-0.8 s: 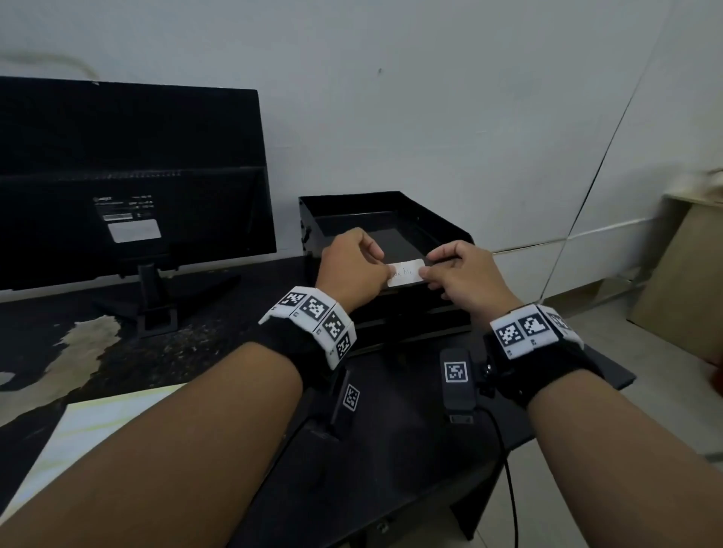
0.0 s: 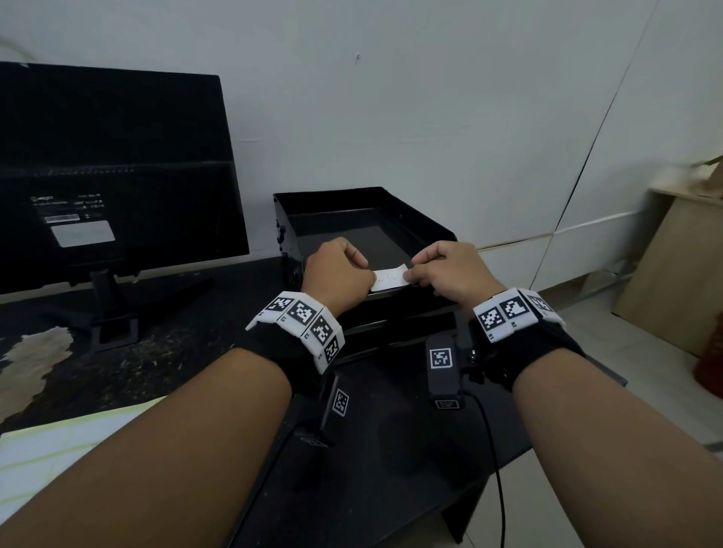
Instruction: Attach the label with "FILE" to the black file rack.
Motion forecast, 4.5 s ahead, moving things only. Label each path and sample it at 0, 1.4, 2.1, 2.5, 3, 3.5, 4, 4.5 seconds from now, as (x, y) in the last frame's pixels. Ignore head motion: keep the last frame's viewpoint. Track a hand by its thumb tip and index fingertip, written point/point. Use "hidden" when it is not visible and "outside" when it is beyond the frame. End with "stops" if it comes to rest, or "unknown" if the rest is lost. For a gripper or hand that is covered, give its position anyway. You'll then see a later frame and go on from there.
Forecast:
left hand: (369, 274)/(364, 265) (382, 284)/(363, 269) (365, 280)/(373, 286) (367, 299)/(373, 287) (378, 334)/(366, 277) (379, 346)/(368, 280) (384, 349)/(371, 283) (382, 352)/(363, 290)
right hand: (405, 277)/(413, 267) (405, 278)/(415, 266) (413, 304)/(373, 284) (411, 317)/(372, 284) (404, 329)/(373, 275) (398, 327)/(376, 272) (409, 318)/(382, 269) (423, 320)/(394, 267)

